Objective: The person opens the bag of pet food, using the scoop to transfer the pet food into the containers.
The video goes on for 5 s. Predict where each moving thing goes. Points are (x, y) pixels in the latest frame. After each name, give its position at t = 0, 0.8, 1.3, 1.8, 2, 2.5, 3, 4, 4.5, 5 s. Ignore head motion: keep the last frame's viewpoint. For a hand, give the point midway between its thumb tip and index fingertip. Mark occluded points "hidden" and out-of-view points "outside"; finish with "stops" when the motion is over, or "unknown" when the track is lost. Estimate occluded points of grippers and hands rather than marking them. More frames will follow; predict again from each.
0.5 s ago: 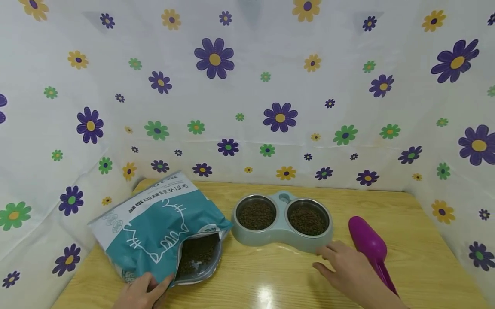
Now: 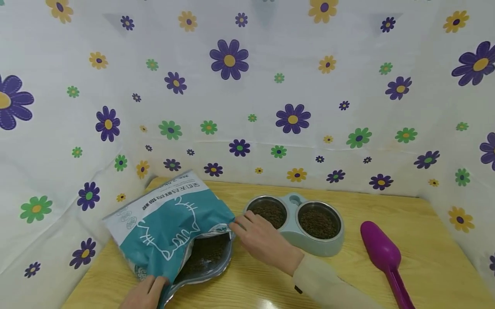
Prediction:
teal and white pet food bag: (172, 230) (165, 216) (152, 209) (155, 210) (156, 211) (156, 214) (153, 215) stops
left hand: (172, 289) (124, 240) (81, 173) (94, 176) (116, 164) (142, 166) (149, 163) (162, 158) (168, 159) (138, 172)
right hand: (227, 229) (214, 192) (190, 149) (186, 149) (182, 151) (174, 156) (169, 158) (178, 158) (174, 157) (172, 157)

